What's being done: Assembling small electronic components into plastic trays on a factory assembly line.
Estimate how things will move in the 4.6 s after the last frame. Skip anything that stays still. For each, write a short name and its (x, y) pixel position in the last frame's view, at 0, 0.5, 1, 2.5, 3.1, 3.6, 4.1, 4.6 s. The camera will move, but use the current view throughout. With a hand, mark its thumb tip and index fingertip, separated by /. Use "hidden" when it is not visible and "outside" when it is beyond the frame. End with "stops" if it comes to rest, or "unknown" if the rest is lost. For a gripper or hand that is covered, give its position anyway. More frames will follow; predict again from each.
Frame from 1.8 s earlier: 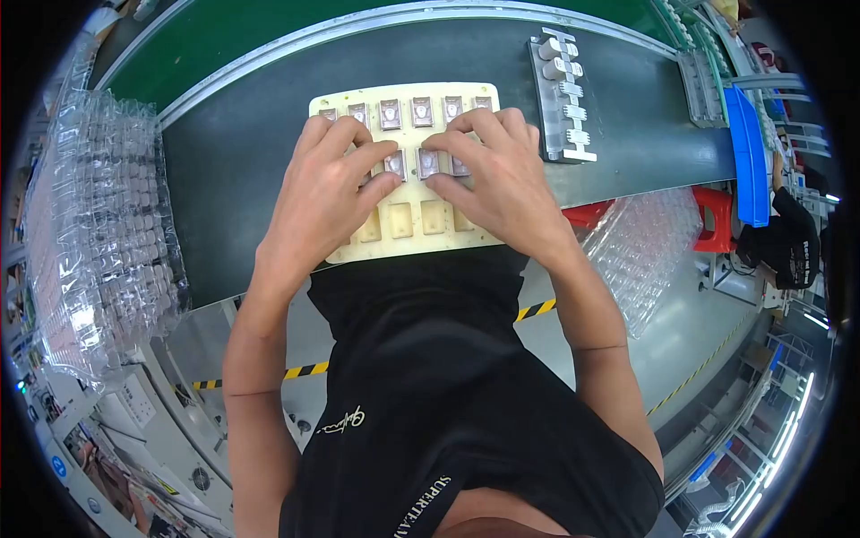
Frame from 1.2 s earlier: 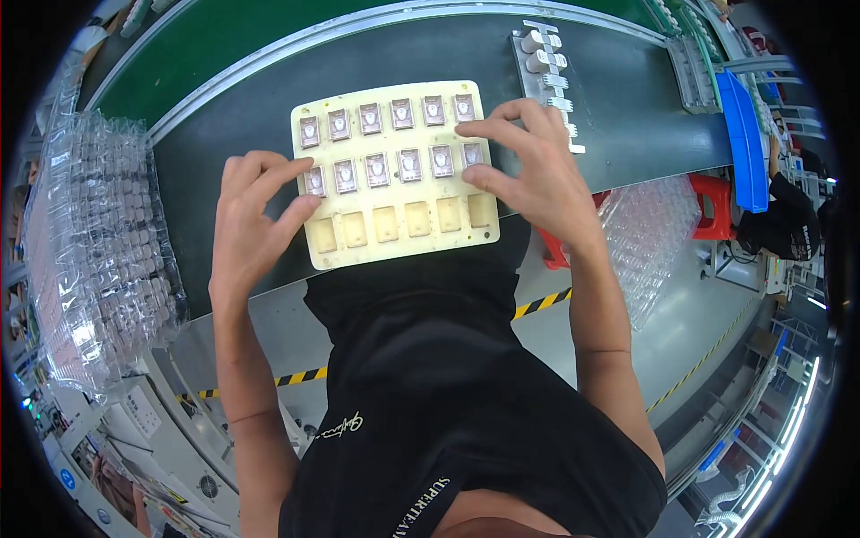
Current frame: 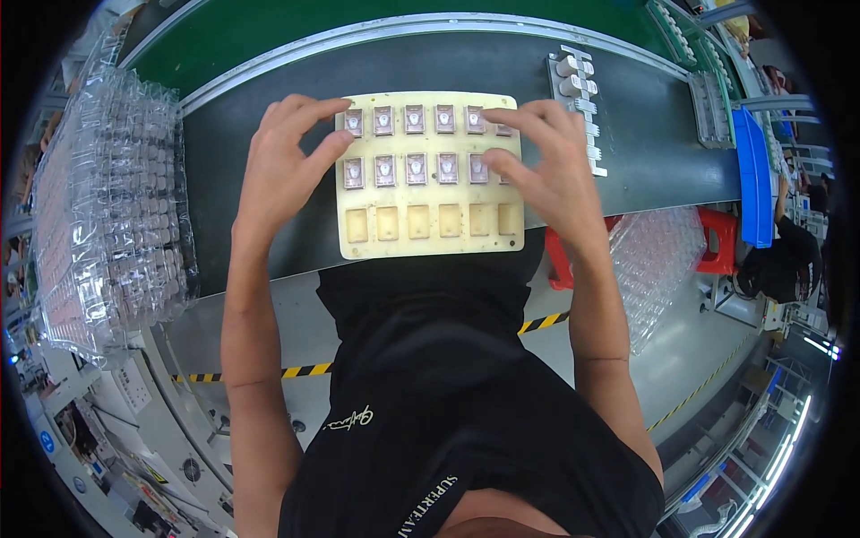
small pink component: (590, 87) (590, 87) (591, 92) (509, 223) stops
small pink component: (571, 86) (571, 86) (571, 86) (481, 222) stops
small pink component: (586, 67) (586, 67) (586, 67) hidden hidden hidden (570, 67) (635, 100)
left hand: (343, 134)/(343, 106) (347, 134)/(347, 110) (447, 68)/(453, 42) (479, 211)/(479, 206) (466, 214)/(476, 203) (461, 179)/(465, 156) (577, 65)/(569, 58) (569, 61)/(570, 60)
right hand: (491, 158)/(492, 121) (508, 184)/(509, 154) (594, 94)/(598, 87) (507, 212)/(510, 204) (509, 211)/(511, 208) (578, 167)/(578, 158) (570, 64)/(574, 67) (646, 103)/(633, 86)

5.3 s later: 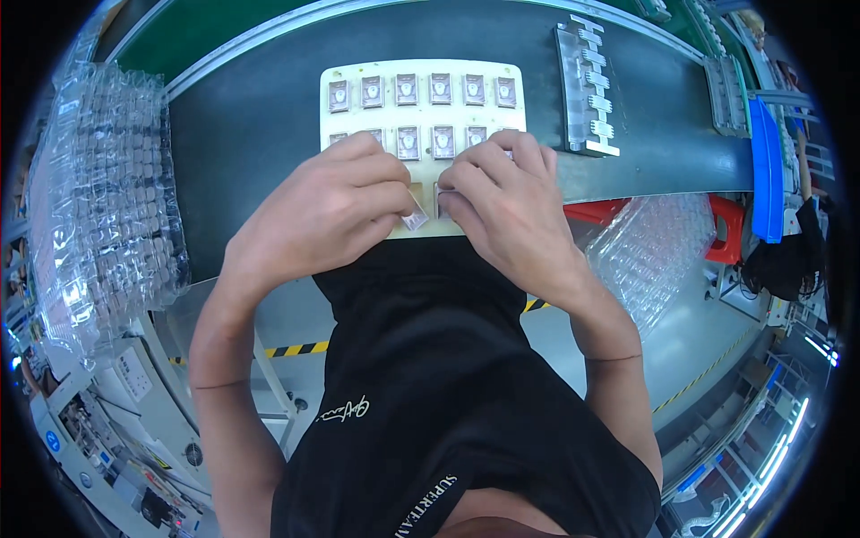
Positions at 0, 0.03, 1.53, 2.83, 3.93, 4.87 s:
metal component rack: (587, 87) (587, 87) (587, 87) (587, 87) (635, 66) (715, 79)
left hand: (382, 209)/(395, 205) (385, 211)/(396, 208) (330, 176)/(335, 162) (325, 166)/(327, 129) (265, 133)/(269, 120) (276, 132)/(285, 122)
right hand: (454, 200)/(457, 184) (452, 198)/(454, 183) (512, 157)/(513, 132) (432, 155)/(431, 116) (632, 93)/(647, 83) (704, 81)/(713, 76)

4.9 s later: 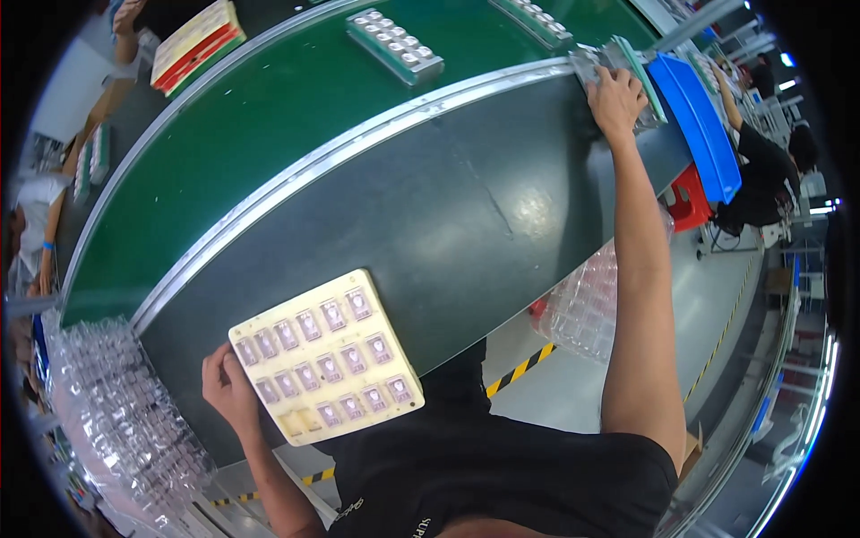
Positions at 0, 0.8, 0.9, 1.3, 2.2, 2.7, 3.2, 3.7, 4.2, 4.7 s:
metal component rack: (395, 47) (383, 73) (389, 80) (452, 207) (453, 233) stops
green plastic strip: hidden hidden hidden hidden (485, 210) (442, 225) (418, 267) (423, 268) (413, 264) (600, 147)
green plastic strip: (380, 55) (359, 90) (360, 97) (409, 237) (392, 306) (392, 306) (392, 306) (401, 294) (406, 290) (576, 205)
left hand: (226, 356)/(229, 344) (236, 348)/(236, 340) stops
right hand: (590, 82)/(598, 69) (405, 105)/(433, 59) (412, 114)/(441, 67) (471, 261)/(510, 212) (491, 205)/(483, 199) (467, 241)/(484, 222) (464, 256)/(454, 238) (464, 253)/(454, 238) (452, 252)/(445, 234) (572, 159)/(572, 145)

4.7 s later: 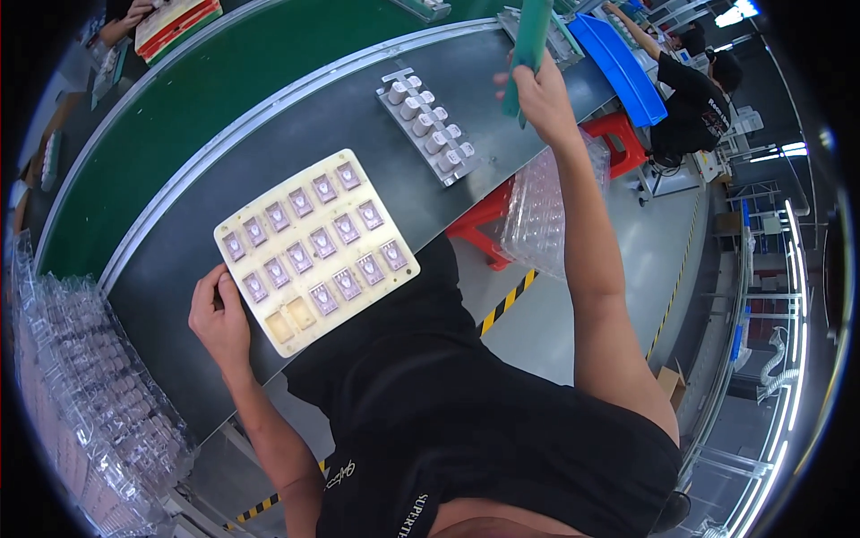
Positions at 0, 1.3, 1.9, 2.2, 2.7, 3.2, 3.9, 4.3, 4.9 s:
green plastic strip: (519, 70) (517, 37) (532, 36) (532, 36) (532, 36) (532, 36) (532, 36) (532, 36) hidden
small pink component: (465, 151) (465, 151) (465, 151) (465, 151) (465, 151) (477, 137) (491, 120) (331, 233) (306, 315)
small pink component: (449, 160) (449, 160) (449, 160) (449, 160) (449, 160) hidden hidden (224, 307) hidden
left hand: (222, 276)/(224, 264) (213, 284)/(216, 274) (219, 280)/(220, 272) (212, 282)/(212, 271) (193, 251)/(194, 232) (446, 169)/(426, 164) (375, 158)/(382, 135) (224, 303)/(225, 290) (292, 300)/(288, 305)
right hand: (510, 66)/(509, 60) (523, 58)/(535, 47) (512, 63)/(513, 54) (454, 165)/(470, 120) (429, 185)/(464, 133) (451, 159)/(448, 154) (508, 118)/(496, 105) (357, 232)/(338, 204) (311, 288)/(308, 284)

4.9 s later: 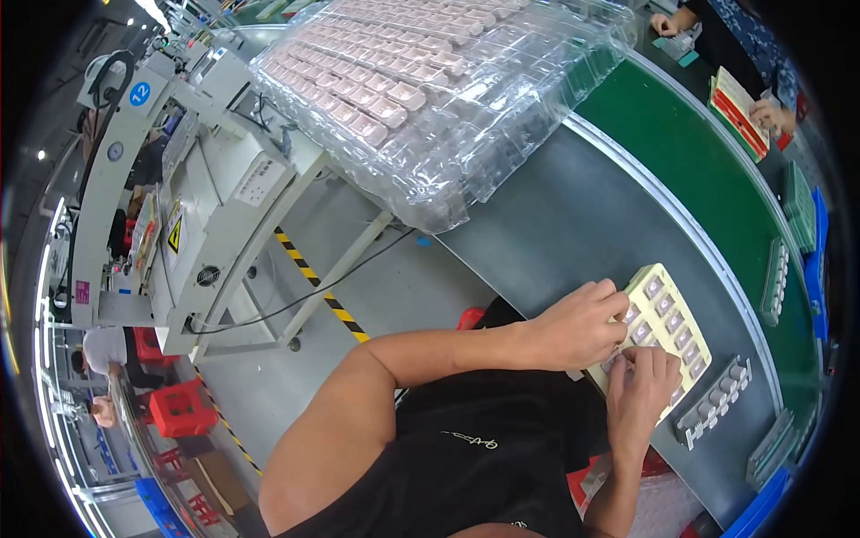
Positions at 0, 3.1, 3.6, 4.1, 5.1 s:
left hand: (612, 341)/(609, 339) (595, 315)/(607, 305) (592, 313)/(604, 303) (583, 302)/(597, 292) (584, 310)/(599, 271)

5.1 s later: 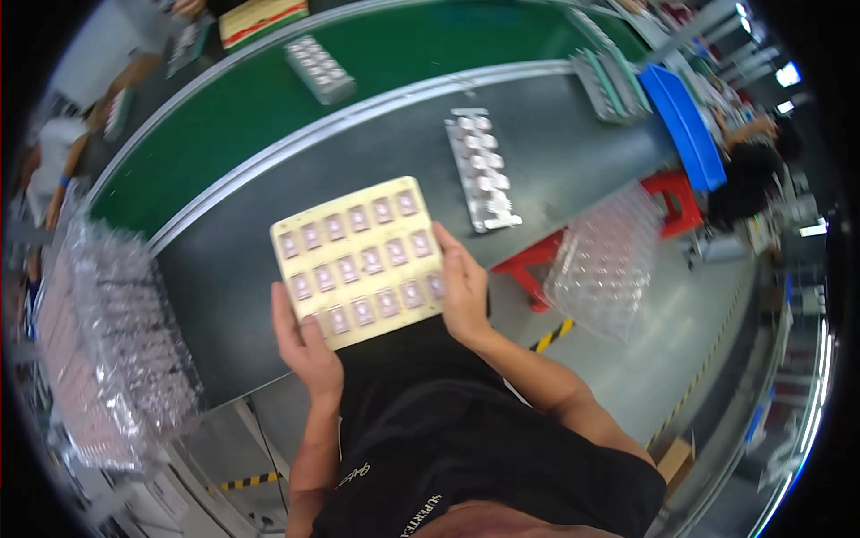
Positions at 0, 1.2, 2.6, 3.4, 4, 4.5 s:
cream plastic tray: (360, 264) (312, 250) stops
stack of green perforated plates: hidden outside (520, 35) (539, 126) stops
green perforated plate: hidden outside (524, 33) (550, 122) (546, 118) (475, 57)
left hand: (303, 318)/(276, 285) (266, 349)/(257, 328) (228, 307)/(227, 287) (229, 298)/(222, 277) (238, 294)/(228, 277) (226, 295)/(219, 276)
right hand: (446, 247)/(434, 224) outside (547, 44)/(561, 45) (565, 142)/(571, 138) (551, 141)/(565, 134) (549, 93)/(541, 69)

